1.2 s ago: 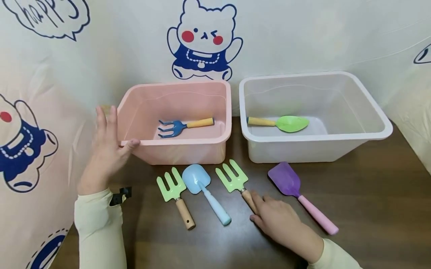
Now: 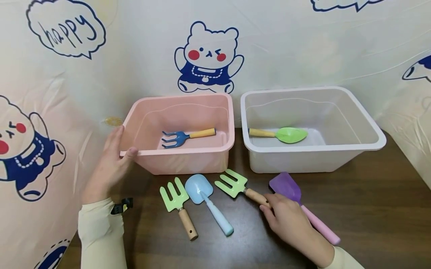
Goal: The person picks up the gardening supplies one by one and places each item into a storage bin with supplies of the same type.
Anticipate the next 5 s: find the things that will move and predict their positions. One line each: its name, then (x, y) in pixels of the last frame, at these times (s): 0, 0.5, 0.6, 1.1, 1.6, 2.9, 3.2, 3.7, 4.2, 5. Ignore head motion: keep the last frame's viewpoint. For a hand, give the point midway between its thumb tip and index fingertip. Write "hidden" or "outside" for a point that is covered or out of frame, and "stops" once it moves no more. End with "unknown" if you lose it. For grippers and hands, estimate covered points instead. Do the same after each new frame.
green hand fork with wooden handle: (244, 191) (249, 184) (251, 182) (257, 177) (258, 176) (241, 144) (233, 133) (218, 122) (203, 110) (185, 96)
right hand: (255, 204) (262, 194) (265, 193) (274, 188) (278, 185) (266, 149) (257, 137) (242, 123) (227, 109) (210, 94)

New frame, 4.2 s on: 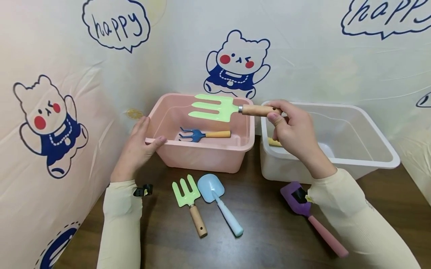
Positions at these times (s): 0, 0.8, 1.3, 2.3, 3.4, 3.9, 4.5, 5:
green hand fork with wooden handle: (237, 109) (221, 95) (214, 94) (204, 88) (202, 100) (197, 106) (204, 141) hidden
right hand: (259, 110) (244, 96) (236, 93) (223, 87) (217, 96) (211, 100) (202, 106) (198, 114)

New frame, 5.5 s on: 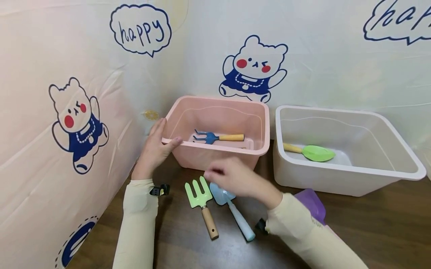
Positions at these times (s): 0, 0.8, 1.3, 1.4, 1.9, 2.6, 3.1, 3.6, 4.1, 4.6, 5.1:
green hand fork with wooden handle: (204, 207) (205, 206) (200, 211) (199, 213) (196, 214) (192, 210) (192, 200) (204, 189) (213, 177) (216, 170) (216, 166)
right hand: (200, 178) (205, 238) (210, 235) (211, 236) (209, 227) (208, 222) (204, 204) (216, 191) (228, 178) (232, 171) (233, 166)

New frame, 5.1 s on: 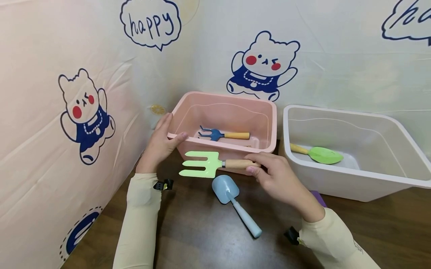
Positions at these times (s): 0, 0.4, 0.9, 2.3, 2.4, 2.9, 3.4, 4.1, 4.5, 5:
green hand fork with wooden handle: (222, 164) (223, 157) (228, 136) (236, 116) (236, 115) (234, 114) (231, 116) (227, 116) (223, 121) (216, 123)
right hand: (238, 164) (241, 159) (246, 140) (253, 120) (253, 119) (250, 117) (247, 117) (242, 117) (237, 119) (231, 121)

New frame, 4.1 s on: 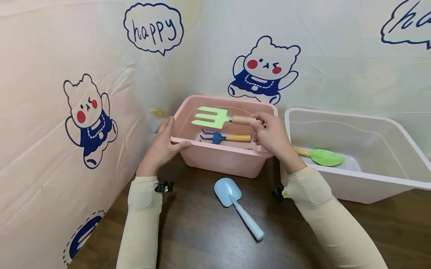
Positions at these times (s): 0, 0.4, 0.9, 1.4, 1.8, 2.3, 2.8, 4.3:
green hand fork with wooden handle: (229, 119) (224, 124) (218, 126) (225, 147) stops
right hand: (244, 120) (239, 122) (233, 124) (228, 115) (238, 111) (290, 135) (387, 152) (416, 159)

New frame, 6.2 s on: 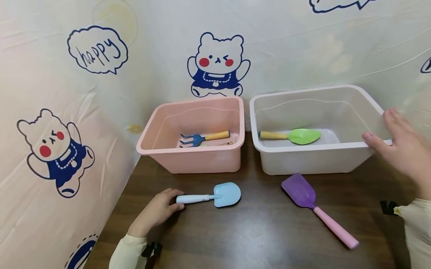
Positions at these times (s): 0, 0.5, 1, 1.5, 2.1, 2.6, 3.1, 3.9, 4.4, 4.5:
light blue trowel: (210, 197) (212, 197) (214, 193) (220, 191) (227, 184) (227, 174) (225, 171) (222, 157) (217, 143) (217, 142)
left hand: (178, 200) (180, 200) (182, 192) (186, 189) (189, 182) (189, 175) (187, 172) (183, 160) (178, 147) (179, 146)

